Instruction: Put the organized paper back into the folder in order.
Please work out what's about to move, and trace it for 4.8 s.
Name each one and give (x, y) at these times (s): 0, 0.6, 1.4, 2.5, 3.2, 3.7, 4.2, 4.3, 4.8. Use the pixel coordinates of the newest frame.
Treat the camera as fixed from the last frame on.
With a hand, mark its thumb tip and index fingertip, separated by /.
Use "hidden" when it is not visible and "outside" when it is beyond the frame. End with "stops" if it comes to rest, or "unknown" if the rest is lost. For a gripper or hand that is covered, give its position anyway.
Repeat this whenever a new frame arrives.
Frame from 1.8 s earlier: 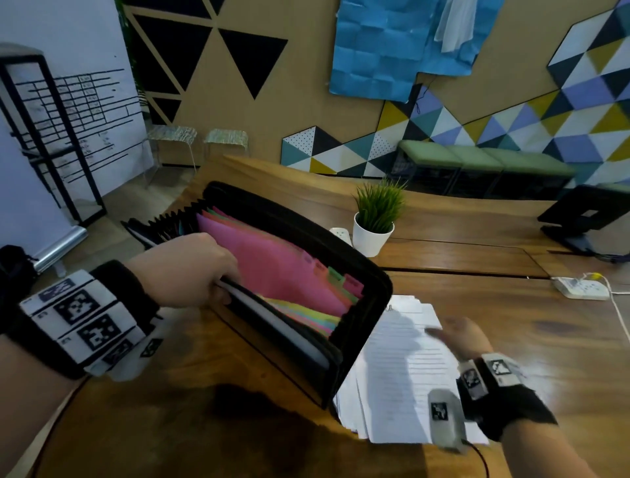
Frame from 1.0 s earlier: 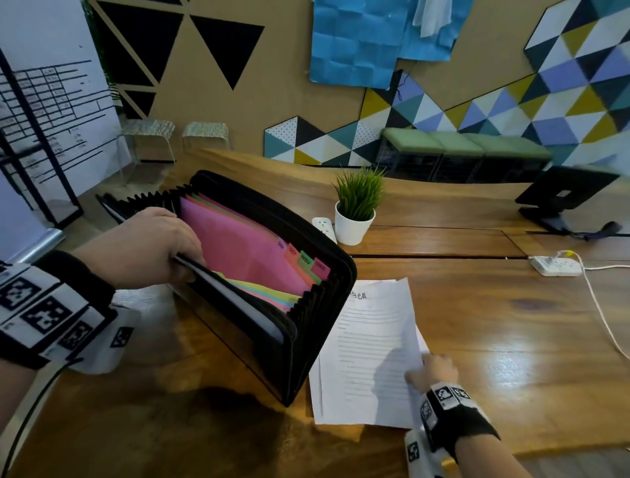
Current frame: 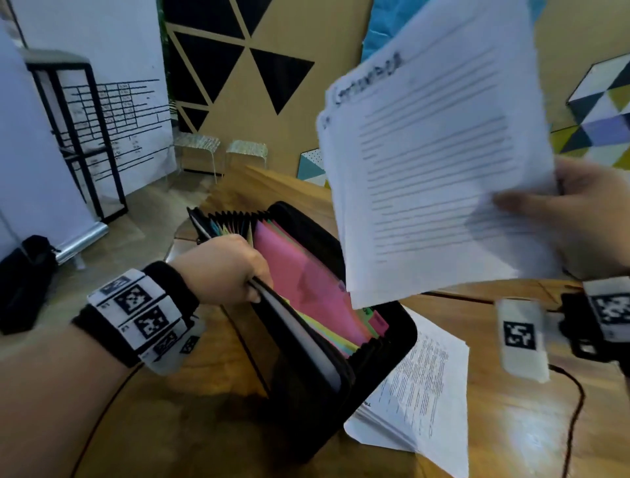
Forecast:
black accordion folder: (310, 325) (301, 346) (293, 319) (299, 330) (287, 326) (287, 324) (289, 324) (290, 324) (299, 321)
September paper sheets: (438, 158) (338, 260) (287, 287) hidden hidden hidden hidden hidden hidden
October paper sheets: (421, 389) (421, 389) (421, 389) (421, 389) (421, 389) (421, 389) (406, 363) (410, 363) (434, 352)
left hand: (256, 298)/(261, 303) (256, 306)/(264, 279) (248, 301)/(244, 292) (241, 338)/(293, 266) (243, 340)/(289, 271) (248, 334)/(288, 267) (251, 332)/(291, 266) (253, 328)/(293, 269) (272, 321)/(285, 289)
right hand: (492, 195)/(495, 175) (381, 237)/(382, 233) (336, 312)/(332, 318) (429, 377)/(446, 375) (431, 421)/(459, 426) (431, 422)/(455, 427) (436, 426)/(463, 425) (438, 431)/(465, 429) (463, 409)/(474, 404)

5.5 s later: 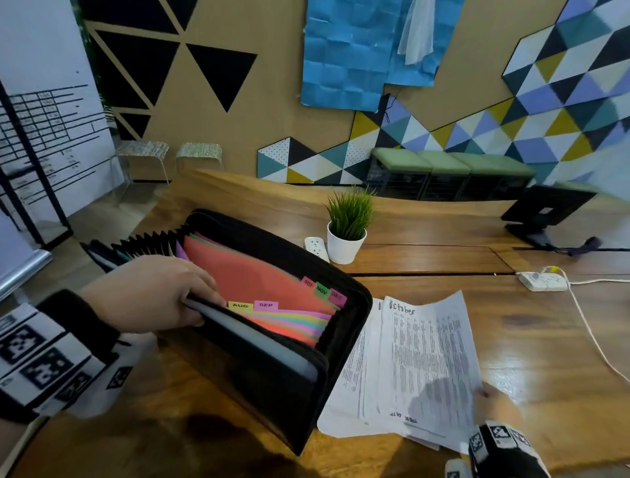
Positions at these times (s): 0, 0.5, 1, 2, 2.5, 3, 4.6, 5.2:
black accordion folder: (256, 320) (255, 324) (252, 323) (240, 323) (232, 327) (235, 326) (249, 317) (243, 346)
October paper sheets: (429, 367) (425, 375) (430, 379) (460, 373) (422, 372) (425, 374) (396, 121) (287, 228)
left hand: (219, 318)/(247, 306) (218, 321)/(249, 306) (212, 326)/(236, 309) (175, 361)/(181, 348) (185, 353)/(173, 353) (193, 347)/(183, 340) (221, 308)/(249, 294) (192, 324)/(224, 282)
right hand: (477, 396)/(473, 395) (458, 414)/(474, 422) (471, 419)/(478, 422) (504, 413)/(506, 419) (445, 412)/(453, 415) (439, 397)/(462, 414) (416, 155)/(433, 123) (318, 222)/(307, 201)

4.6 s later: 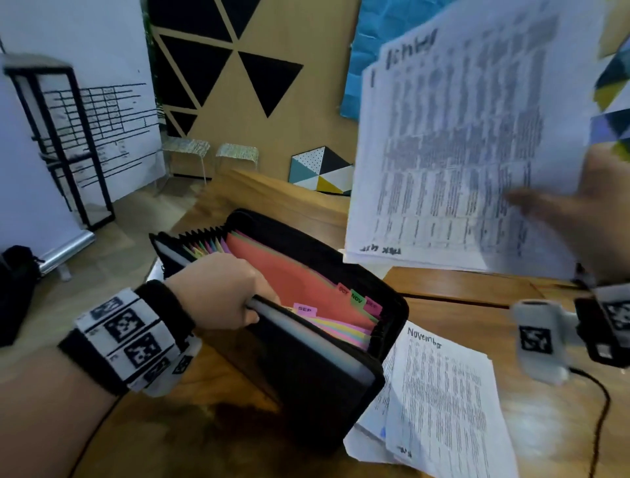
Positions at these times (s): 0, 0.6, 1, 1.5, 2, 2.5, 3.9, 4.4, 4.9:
black accordion folder: (293, 325) (285, 353) (286, 334) (277, 338) (277, 336) (288, 329) (288, 325) (298, 323) (297, 324)
October paper sheets: (468, 148) (337, 241) (292, 284) (283, 312) (285, 326) (298, 324) hidden hidden hidden
November paper sheets: (445, 406) (445, 406) (445, 406) (445, 406) (445, 406) (445, 406) (441, 403) (452, 409) (509, 394)
left hand: (268, 312)/(294, 301) (240, 325)/(271, 286) (236, 312)/(244, 282) (245, 334)/(268, 303) (235, 332)/(237, 332) (234, 330)/(236, 321) (256, 320)/(257, 317) (258, 316)/(279, 295) (269, 304)/(283, 299)
right hand: (492, 185)/(511, 154) (374, 240)/(365, 218) (328, 289)/(318, 284) (339, 332)/(348, 335) (323, 321)/(323, 325) (445, 417)/(479, 430) (448, 451)/(490, 450) (476, 430)/(496, 437) (527, 414)/(534, 421)

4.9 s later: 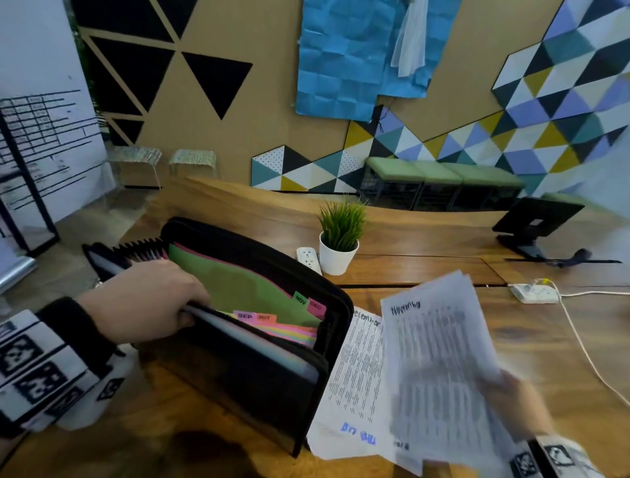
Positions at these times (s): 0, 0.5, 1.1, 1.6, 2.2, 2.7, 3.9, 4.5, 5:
black accordion folder: (241, 333) (240, 339) (241, 361) (241, 345) (234, 340) (230, 335) (234, 335) (240, 337) (240, 335)
November paper sheets: (443, 375) (339, 146) (284, 258) (245, 233) (244, 245) (192, 273) hidden hidden hidden
left hand: (207, 316)/(225, 308) (204, 310)/(237, 301) (187, 331)/(219, 303) (157, 312)/(183, 279) (158, 310)/(172, 267) (154, 313)/(161, 283) (203, 341)/(231, 269) (204, 338)/(236, 267) (201, 338)/(219, 266)
right hand: (478, 386)/(484, 392) (387, 168)/(390, 164) (298, 212)/(298, 212) (278, 209)/(286, 205) (286, 216)/(292, 216) (287, 284)/(272, 283) (387, 401)/(426, 419) (385, 404)/(411, 410) (395, 404)/(408, 408)

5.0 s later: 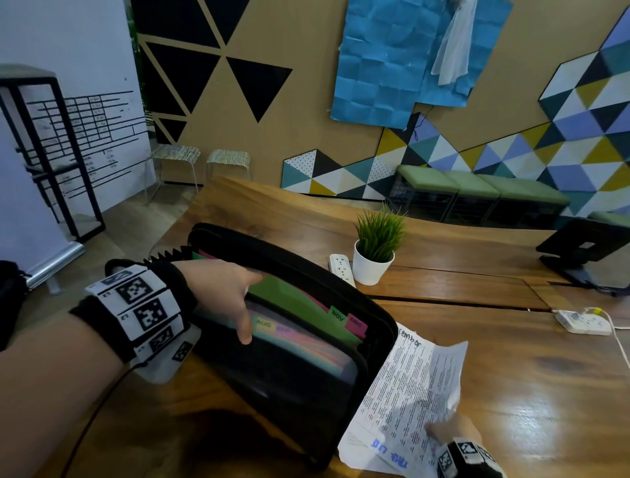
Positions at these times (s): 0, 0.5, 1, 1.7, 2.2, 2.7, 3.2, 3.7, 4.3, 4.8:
black accordion folder: (283, 340) (283, 338) (284, 336) (288, 349) (288, 340) (279, 337) (284, 346) (277, 357) (278, 354) (275, 349)
December paper sheets: (406, 404) (412, 393) (414, 323) (333, 269) (341, 256) (377, 232) (341, 99) (314, 232) (305, 256) (259, 292)
left hand: (249, 341)/(265, 270) (251, 342)/(276, 277) (250, 338)/(260, 271) (276, 347)/(319, 288) (285, 353)/(321, 321) (258, 318)/(273, 314) (262, 317)/(286, 311) (256, 316)/(279, 308) (258, 315)/(282, 305) (247, 323)/(264, 318)
right hand: (427, 426)/(441, 432) (440, 418)/(450, 425) (442, 332)/(420, 307) (350, 324)/(350, 319) (350, 319)/(346, 315) (396, 266)/(391, 251) (386, 148)/(367, 115) (374, 254)/(344, 240) (362, 245)/(316, 236) (330, 319)/(317, 325)

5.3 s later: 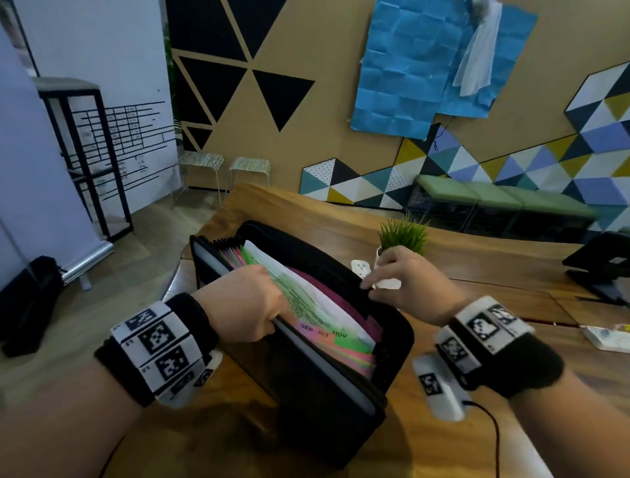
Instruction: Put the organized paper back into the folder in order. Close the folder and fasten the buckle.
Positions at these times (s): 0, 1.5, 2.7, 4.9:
black accordion folder: (305, 345) (320, 379) (315, 417) (318, 421)
left hand: (284, 327)/(305, 316) (281, 407)/(277, 404) (253, 394)/(234, 362) outside/(258, 392)
right hand: (370, 293)/(357, 286) outside/(335, 475) (311, 323)/(312, 322) outside

